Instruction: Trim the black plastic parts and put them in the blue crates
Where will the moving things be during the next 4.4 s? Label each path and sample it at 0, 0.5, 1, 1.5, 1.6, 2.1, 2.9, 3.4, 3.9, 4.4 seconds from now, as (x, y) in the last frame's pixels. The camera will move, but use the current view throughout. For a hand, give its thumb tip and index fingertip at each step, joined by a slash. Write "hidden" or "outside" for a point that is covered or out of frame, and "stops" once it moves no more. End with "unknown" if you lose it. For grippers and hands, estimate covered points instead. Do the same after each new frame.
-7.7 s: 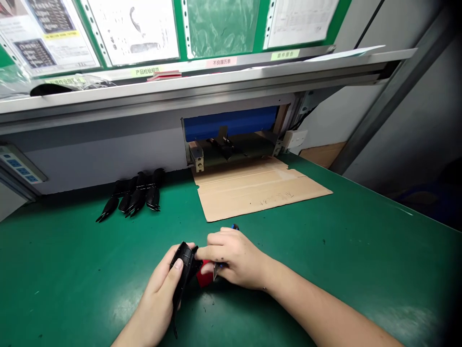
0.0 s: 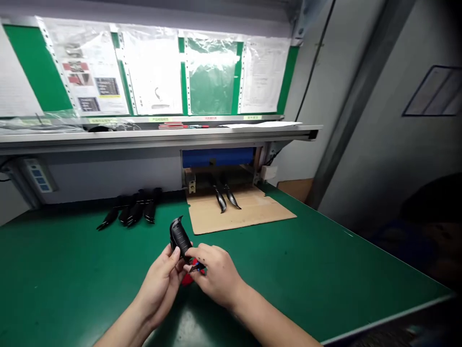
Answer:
blue utility knife: (198, 267) (189, 246) (186, 260) (191, 242) (193, 241) (201, 243) (180, 243) (181, 253) (194, 250) (198, 257)
short curved black plastic part: (182, 238) (170, 231) (162, 237) (154, 247) (155, 248) (155, 253) (157, 252) (155, 250) (149, 243) (151, 246)
short curved black plastic part: (174, 243) (143, 236) (146, 249) (143, 237) (144, 237) (145, 240) (144, 243) (141, 242) (154, 258) (155, 261)
left hand: (178, 245)/(185, 239) (152, 235)/(155, 233) (155, 244)/(156, 245) (155, 250)/(154, 239) (157, 251)/(155, 240) (159, 258)/(156, 243) (158, 257)/(155, 243) (156, 256)/(154, 241) (150, 244)/(151, 236) (155, 250)/(152, 240)
right hand: (188, 268)/(185, 256) (178, 241)/(179, 245) (176, 252)/(172, 251) (168, 258)/(170, 247) (169, 258)/(172, 247) (170, 258)/(181, 259) (176, 254)/(174, 248) (180, 249)/(184, 267) (158, 265)/(168, 258) (159, 266)/(169, 268)

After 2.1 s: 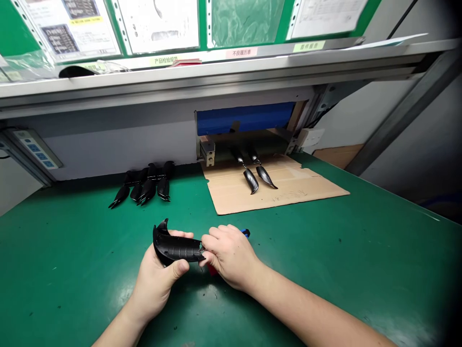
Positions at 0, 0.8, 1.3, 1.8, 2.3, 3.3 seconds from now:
blue utility knife: (238, 236) (212, 240) (218, 257) (229, 244) (234, 252) (212, 268)
short curved black plastic part: (179, 249) (181, 251) (178, 250) (170, 238) (173, 245) (175, 262)
short curved black plastic part: (163, 232) (162, 240) (159, 239) (179, 259) (181, 266) (183, 285)
left hand: (184, 258)/(177, 235) (185, 261)/(177, 236) (182, 261)/(175, 235) (171, 242)/(171, 227) (180, 252)/(172, 234) (175, 274)/(165, 245)
right hand: (201, 259)/(211, 252) (213, 263)/(202, 242) (219, 258)/(221, 273) (184, 265)/(194, 250) (185, 264)/(196, 262) (191, 303)/(210, 278)

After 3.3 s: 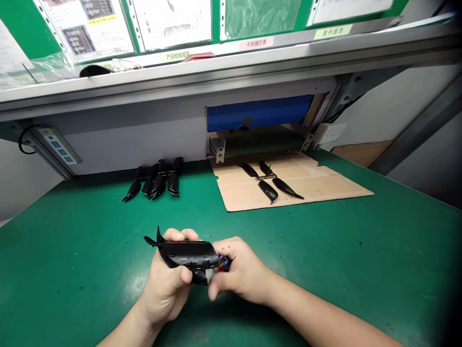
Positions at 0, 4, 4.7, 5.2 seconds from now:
blue utility knife: (223, 262) (301, 192) (274, 210) (255, 222)
red cloth pad: (222, 259) (222, 259) (224, 258) (212, 230)
black plastic sprue with molded parts: (267, 178) (269, 173) (163, 230) (180, 243)
left hand: (189, 264)/(178, 237) (195, 283)/(198, 257) (176, 225)/(185, 212) (191, 241)/(189, 274)
right hand: (204, 293)/(221, 272) (282, 192)/(286, 199) (232, 259)/(221, 232) (215, 237)/(207, 222)

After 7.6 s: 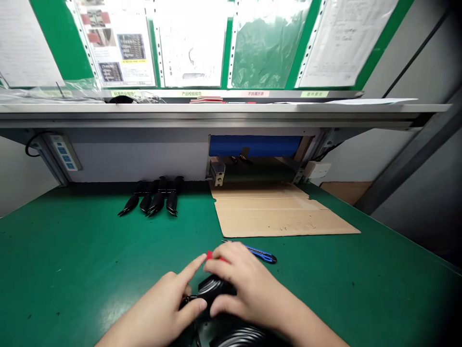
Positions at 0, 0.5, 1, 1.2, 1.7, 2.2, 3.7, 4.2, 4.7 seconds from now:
black plastic sprue with molded parts: (195, 301) (205, 313) (219, 345) (198, 253) (200, 251) (187, 253) (186, 269) (26, 253) hidden
pair of long black plastic parts: hidden hidden hidden hidden hidden hidden hidden (232, 249) (186, 270)
left hand: (202, 298)/(200, 257) (210, 298)/(198, 321) (208, 345)/outside (176, 248)/(181, 264) (192, 260)/(195, 274) (168, 239)/(167, 257) (186, 275)/(208, 266) (67, 216)/(81, 215) (182, 279)/(205, 260)
right hand: (210, 303)/(212, 272) (215, 317)/(219, 308) unknown

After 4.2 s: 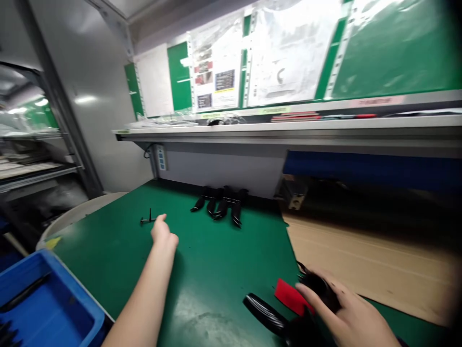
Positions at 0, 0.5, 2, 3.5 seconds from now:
pair of long black plastic parts: (318, 291) (262, 285) (273, 331) (268, 310)
left hand: (169, 203)/(174, 205) (269, 288)/(285, 285) (286, 325)/outside (273, 295)/(271, 287)
right hand: (302, 285)/(307, 270) (264, 276)/(251, 265) (301, 338)/(294, 315) (277, 304)/(301, 315)

